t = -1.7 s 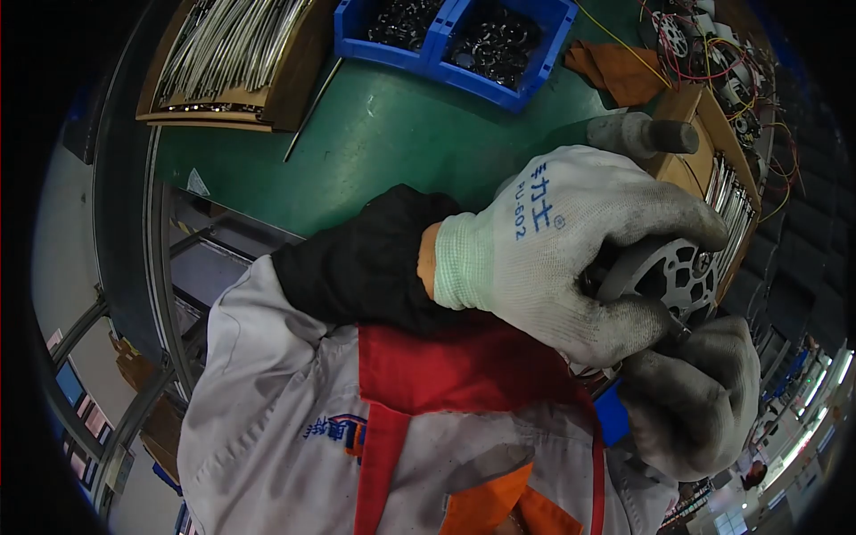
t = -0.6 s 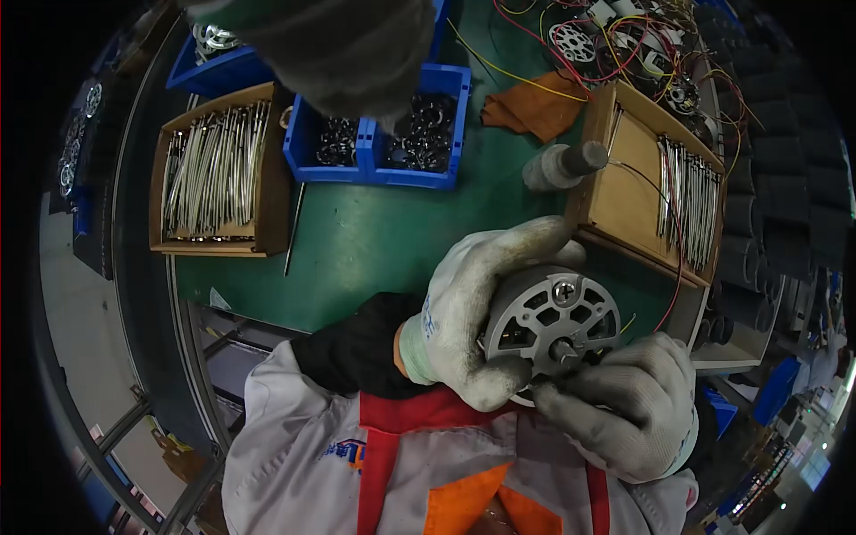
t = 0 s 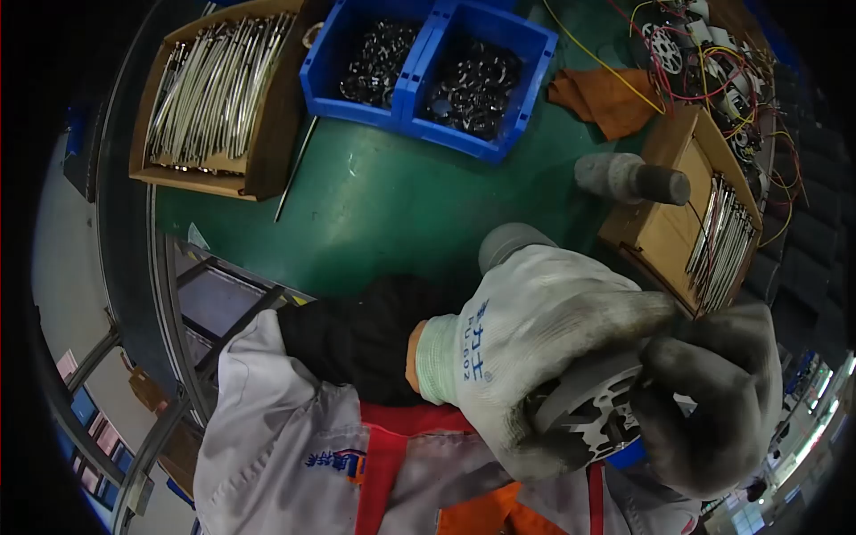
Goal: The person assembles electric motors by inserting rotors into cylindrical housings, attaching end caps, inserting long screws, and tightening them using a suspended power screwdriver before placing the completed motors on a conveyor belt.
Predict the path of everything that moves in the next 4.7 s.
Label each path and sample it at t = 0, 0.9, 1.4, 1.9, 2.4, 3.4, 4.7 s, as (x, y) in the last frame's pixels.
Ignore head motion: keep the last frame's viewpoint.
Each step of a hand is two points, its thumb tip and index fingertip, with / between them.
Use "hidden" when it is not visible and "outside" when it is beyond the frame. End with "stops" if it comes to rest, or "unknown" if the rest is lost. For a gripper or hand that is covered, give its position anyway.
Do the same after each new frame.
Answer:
assembled gray motor with wires: (595, 404) (609, 410) (609, 402) (609, 400) (584, 368) (622, 241) (613, 216)
pneumatic power screwdriver: outside outside hidden hidden (744, 468) hidden (827, 313)
left hand: (583, 458)/(668, 304) (574, 411)/(660, 325) (583, 417)/(659, 316) (574, 395)/(661, 323) (574, 347)/(648, 297) (729, 252)/(704, 145) (725, 234)/(692, 99)
right hand: (632, 396)/(666, 348) (744, 368)/(837, 221) unknown

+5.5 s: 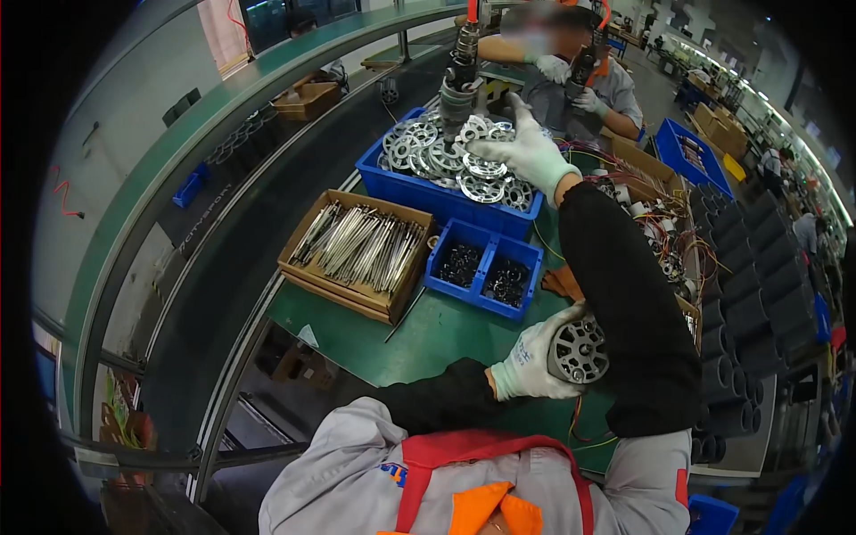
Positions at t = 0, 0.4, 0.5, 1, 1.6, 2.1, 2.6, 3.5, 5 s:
assembled gray motor with wires: (579, 350) (574, 359) (574, 355) (580, 354) (576, 354) (567, 350) (554, 345) (564, 360) (321, 283)
pneumatic power screwdriver: (459, 87) (429, 142) (452, 161) (670, 266) (664, 258) (664, 336) (658, 339) (638, 252) (440, 138)
left hand: (579, 389)/(578, 308) (577, 392)/(575, 318) (576, 391)/(572, 318) (577, 394)/(579, 308) (574, 399)/(576, 309) (573, 381)/(575, 310) (565, 356)/(569, 316) (551, 383)/(549, 309) (345, 313)/(326, 273)
right hand: (472, 150)/(517, 95) (401, 197)/(416, 161) (424, 212)/(431, 189) (627, 277)/(645, 218) (610, 280)/(615, 266) (607, 357)/(644, 273) (589, 362)/(614, 305) (608, 288)/(629, 247) (487, 404)/(483, 370)

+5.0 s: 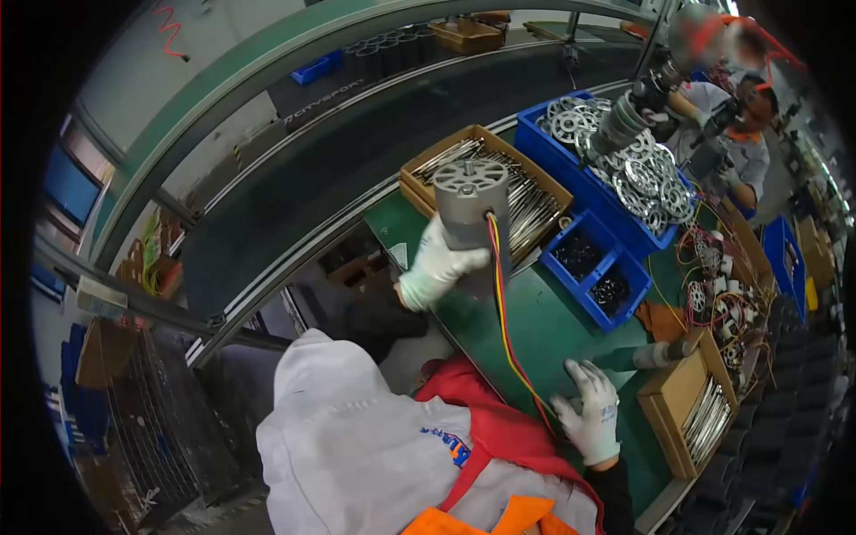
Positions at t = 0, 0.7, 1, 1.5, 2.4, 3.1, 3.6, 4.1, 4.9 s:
assembled gray motor with wires: (472, 211) (368, 141) (406, 145) stops
round silver end plate: hidden hidden hidden (641, 267) (600, 375) stops
copper-wound rotor: hidden hidden hidden hidden hidden hidden outside (645, 454) (655, 387)
left hand: (487, 252)/(476, 203) (364, 162)/(339, 139) (458, 138)/(457, 114) (625, 276)/(646, 269) (597, 275)/(604, 273) (606, 341)/(615, 336) (588, 363)/(609, 368) (586, 400)/(613, 355) (590, 395)/(613, 350)
right hand: (560, 398)/(576, 366) (568, 382)/(593, 348) (637, 336)/(651, 310) (651, 422)/(661, 410) unknown

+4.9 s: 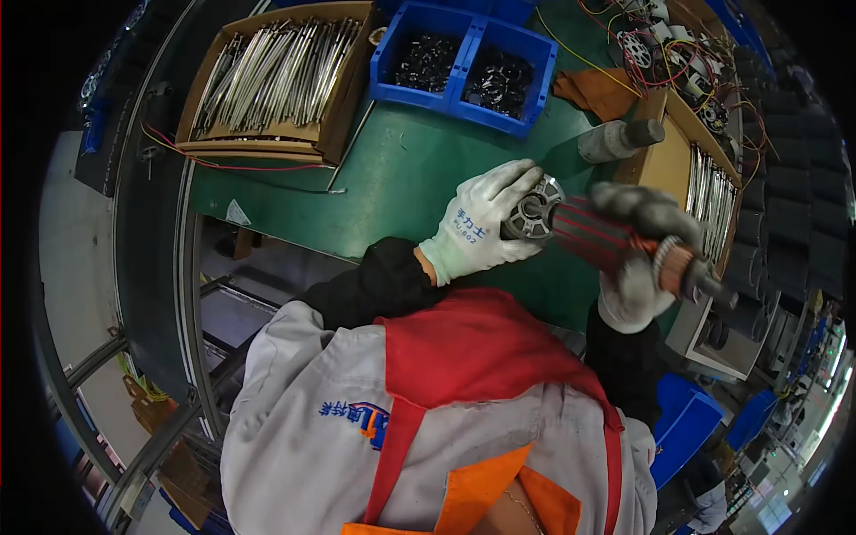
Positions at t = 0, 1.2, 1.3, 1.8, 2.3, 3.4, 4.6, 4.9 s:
copper-wound rotor: (629, 246) hidden hidden hidden hidden hidden hidden (597, 210)
stepped metal sleeve tool: (618, 139) (722, 208) (586, 157) (578, 177) (578, 177) (643, 174) (627, 233) (715, 158)
gray cylindrical motor housing: hidden hidden hidden (766, 334) (750, 329) hidden (583, 218) (589, 211)
left hand: (536, 244)/(538, 171) (525, 226)/(532, 177) (525, 225)/(525, 179) (505, 239)/(500, 168) (496, 294)/(511, 279) (598, 409)/(742, 251) (551, 273)/(595, 159) (542, 268)/(582, 157)
right hand: (615, 253)/(647, 212) (755, 289)/(790, 207) (625, 242)/(681, 155) (755, 317)/(766, 318) (752, 327)/(752, 326) (581, 257)/(621, 208) (671, 245)/(709, 207) (781, 147)/(787, 123)

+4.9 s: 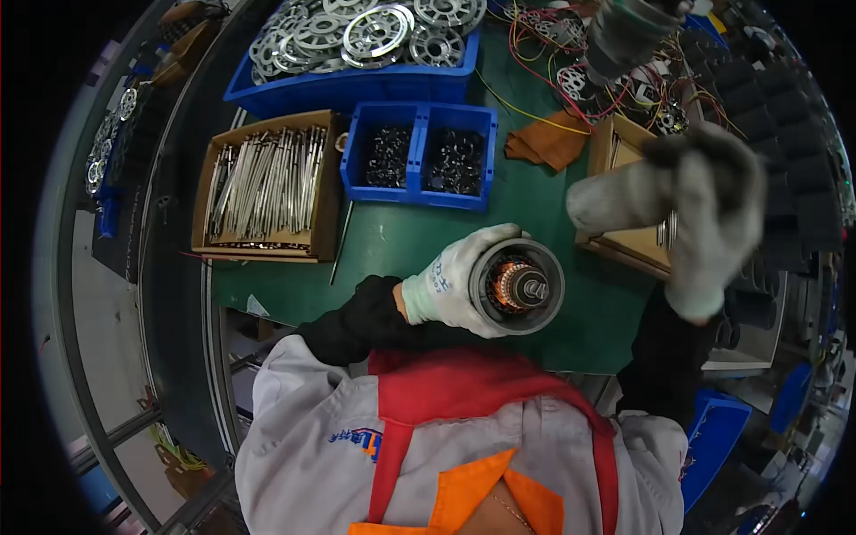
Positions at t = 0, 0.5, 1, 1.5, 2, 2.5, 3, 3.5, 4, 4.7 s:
stepped metal sleeve tool: (635, 194) (578, 214) stops
perforated end cap with wires: hidden hidden hidden hidden hidden (674, 121) (670, 128) (724, 165) (717, 322) (622, 372)
left hand: (505, 331)/(516, 231) (496, 320)/(475, 241) (449, 260)/(449, 201) (453, 186)/(440, 168) (391, 167)/(385, 162) (397, 171)/(395, 164) (454, 244)/(462, 221) (515, 302)/(541, 294) (580, 438)/(609, 406) (592, 416)/(628, 333)
right hand: (691, 160)/(698, 125) (594, 300)/(659, 240) (502, 319)/(514, 230) (498, 328)/(518, 235) (639, 305)/(661, 247) (689, 108)/(686, 97) (691, 136)/(686, 122) (757, 190)/(750, 178) (756, 334)/(763, 310) (622, 428)/(692, 373)

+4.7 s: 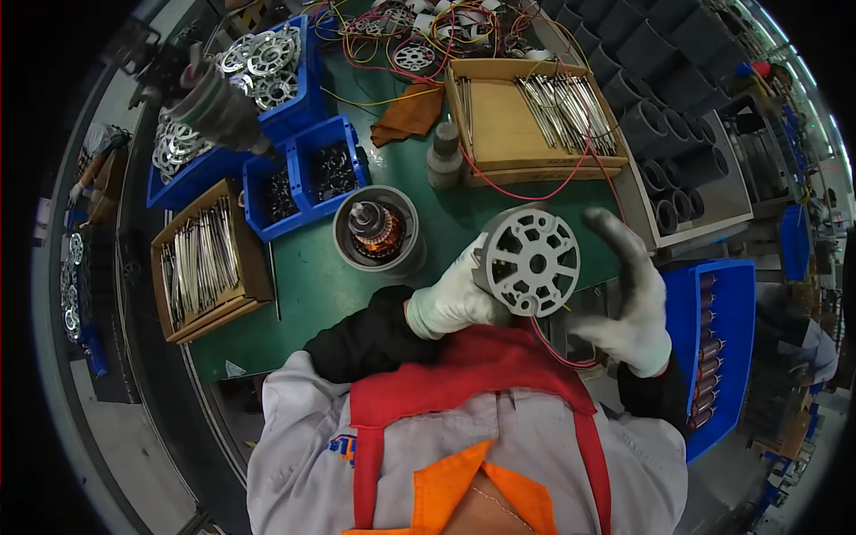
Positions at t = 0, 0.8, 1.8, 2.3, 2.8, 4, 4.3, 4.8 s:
gray cylindrical motor housing: (379, 231) (376, 240) (340, 246) (322, 250) hidden (291, 237) hidden hidden
perforated end cap with wires: (530, 261) (408, 166) (355, 218) (368, 219) (366, 220) (366, 220) (367, 217) (391, 218)
long steel screw: hidden hidden hidden hidden hidden (302, 104) (414, 106) (414, 106)
long steel screw: hidden hidden hidden hidden hidden (567, 117) (428, 205) (384, 246)
left hand: (510, 316)/(525, 225) (367, 250)/(344, 197) (345, 257)/(341, 191) (228, 239)/(219, 243) (215, 240)/(216, 249) (283, 150)/(283, 107) (355, 247)/(318, 142) (355, 250)/(341, 176)
right hand: (563, 318)/(602, 219) (411, 228)/(417, 101) (382, 271)/(352, 161) (393, 287)/(372, 145) (552, 306)/(551, 288) (611, 83)/(602, 57) (509, 186)/(486, 129) (394, 263)/(348, 227)

